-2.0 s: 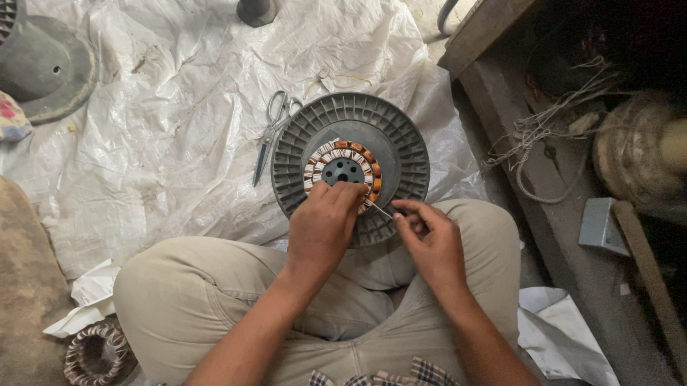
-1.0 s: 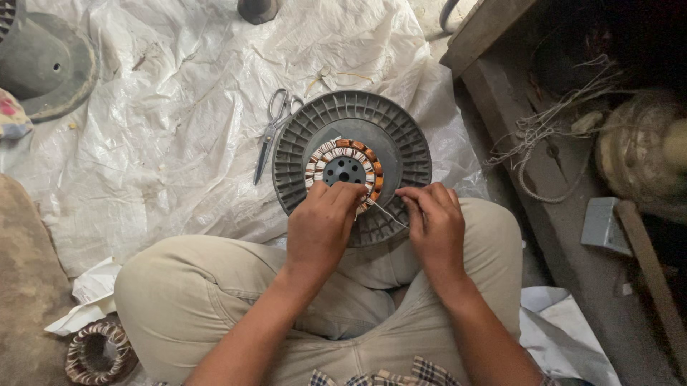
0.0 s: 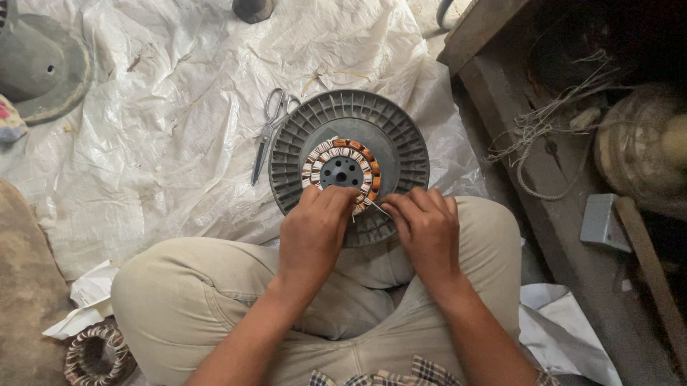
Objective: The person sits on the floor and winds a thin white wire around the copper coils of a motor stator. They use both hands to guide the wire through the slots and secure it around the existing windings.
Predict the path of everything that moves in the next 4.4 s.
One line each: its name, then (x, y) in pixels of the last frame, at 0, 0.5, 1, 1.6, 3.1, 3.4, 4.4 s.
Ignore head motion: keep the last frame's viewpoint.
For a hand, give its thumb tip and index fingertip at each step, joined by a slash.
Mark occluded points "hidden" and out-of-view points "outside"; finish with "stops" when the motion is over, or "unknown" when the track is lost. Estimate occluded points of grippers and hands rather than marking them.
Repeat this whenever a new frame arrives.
left hand: (353, 204)/(356, 193) (352, 206)/(357, 193) (355, 217)/(351, 194) (358, 213)/(355, 198) (339, 175)/(338, 179) (326, 170)/(326, 172) (357, 186)/(356, 184)

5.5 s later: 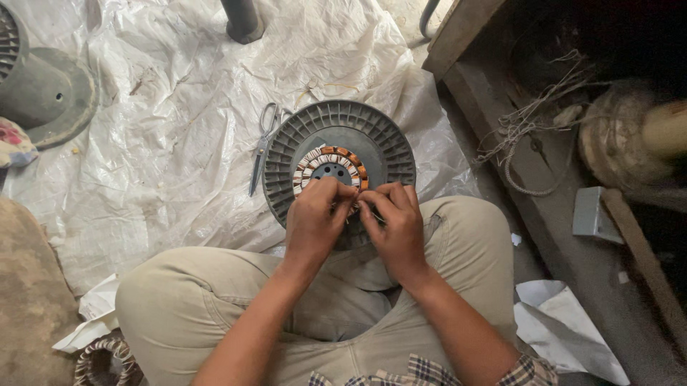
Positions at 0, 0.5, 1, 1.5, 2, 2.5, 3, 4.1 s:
thin white wire: (370, 212) (367, 208) (377, 215) (433, 219) (434, 268) (438, 265) (467, 242) (389, 215)
left hand: (354, 195)/(346, 194) (354, 193)/(347, 190) (370, 218)/(352, 205) (354, 209)/(351, 187) (360, 203)/(353, 192) (362, 212)/(359, 189) (362, 205)/(357, 187) (366, 202)/(354, 182)
right hand: (362, 207)/(363, 197) (375, 201)/(375, 195) (370, 230)/(374, 216) (576, 255)/(548, 259) (648, 382)/(628, 385) (622, 358)/(604, 356) (674, 315)/(666, 304) (423, 224)/(423, 217)

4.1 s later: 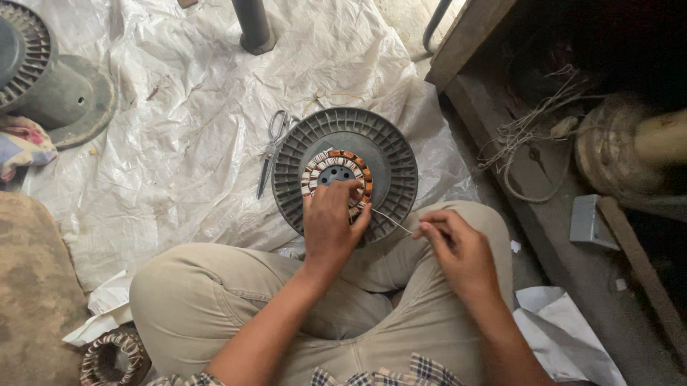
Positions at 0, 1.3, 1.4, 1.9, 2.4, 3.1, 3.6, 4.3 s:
thin white wire: (392, 220) (374, 212) (371, 210) (368, 207) (374, 211) (341, 191) (370, 205) (370, 210)
left hand: (369, 205)/(358, 186) (365, 210)/(359, 188) (364, 207)/(358, 188) (361, 197)/(358, 190) (308, 170)/(308, 165) (241, 158)/(248, 151) (351, 202)/(351, 190) (350, 192)/(343, 189)
right hand: (424, 228)/(424, 222) (380, 219)/(386, 215) (375, 219)/(383, 215) (376, 213)/(379, 206) (390, 205)/(386, 201) (380, 215)/(382, 205) (381, 211)/(383, 204) (382, 215)/(389, 213)

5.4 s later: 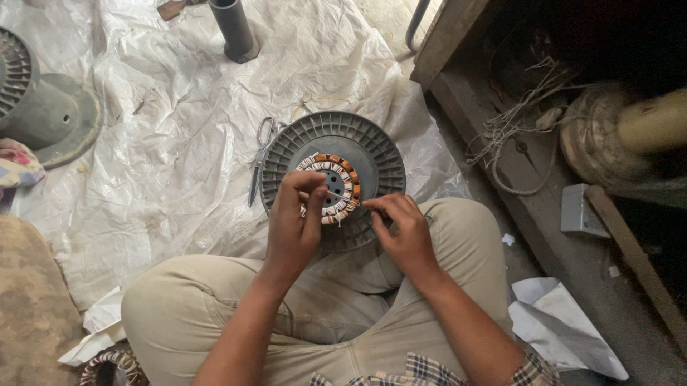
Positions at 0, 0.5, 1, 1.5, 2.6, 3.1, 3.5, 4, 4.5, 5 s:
thin white wire: (346, 199) (329, 194) (328, 195) (329, 198) (375, 209) (422, 214) (425, 220) (432, 218) (398, 217) (361, 212)
left hand: (322, 190)/(319, 180) (298, 183)/(294, 173) (292, 185)/(291, 175) (302, 191)/(298, 184) (354, 206)/(362, 182) (350, 211)/(369, 181) (361, 225)/(360, 175) (344, 221)/(359, 194) (341, 230)/(353, 202) (336, 236)/(354, 218)
right hand: (374, 215)/(367, 201) (360, 224)/(352, 202) (359, 224)/(354, 202) (357, 225)/(352, 205) (429, 182)/(407, 184) (516, 220)/(502, 222) (523, 215)/(501, 218) (533, 212)/(513, 209) (446, 208)/(444, 198) (373, 218)/(373, 208)

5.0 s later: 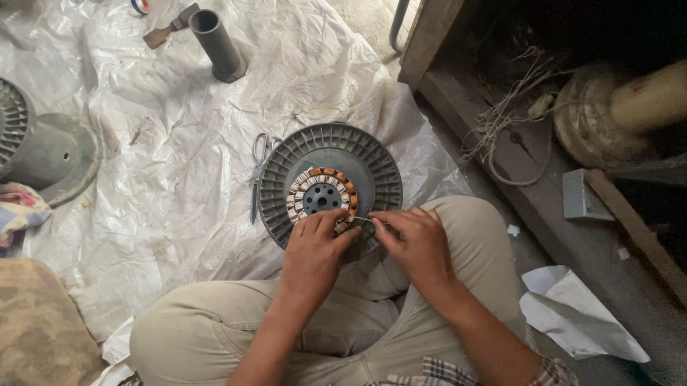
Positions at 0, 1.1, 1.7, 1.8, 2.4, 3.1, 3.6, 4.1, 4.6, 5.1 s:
left hand: (339, 245)/(355, 225) (347, 229)/(350, 213) (342, 226)/(342, 215) (342, 227)/(343, 216) (340, 233)/(349, 219) (343, 212)/(340, 194) (346, 209)/(341, 193) (346, 209)/(344, 193) (338, 206)/(336, 192) (294, 214)/(281, 212)
right hand: (375, 224)/(374, 214) (364, 237)/(366, 227) (373, 228)/(373, 222) (373, 228)/(374, 221) (364, 226)/(369, 221) (357, 225)/(359, 219) (357, 223)/(358, 216) (357, 221)/(363, 215) (355, 221)/(362, 216) (369, 218)/(369, 200)

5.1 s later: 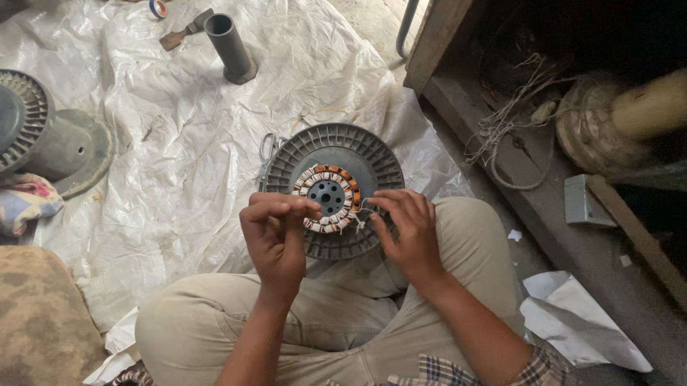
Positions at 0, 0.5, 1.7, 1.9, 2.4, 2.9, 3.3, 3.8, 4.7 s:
thin white wire: (363, 211) (392, 236) (369, 225) (367, 223) (371, 224) (370, 224) (369, 225) (362, 221) (363, 211)
left hand: (298, 209)/(286, 206) (325, 215)/(326, 199) (356, 228)/(357, 222) (357, 223)/(350, 211) (354, 222)/(346, 209) (355, 223)/(346, 210) (355, 223)/(345, 210) (353, 217)/(344, 203) (300, 201)/(299, 199)
right hand: (372, 217)/(372, 199) (448, 242)/(427, 236) (380, 228)/(380, 210) (380, 228)/(380, 214) (388, 224)/(389, 217) (390, 232)/(389, 223) (389, 231)/(389, 223) (370, 233)/(379, 232) (373, 222)/(375, 199)

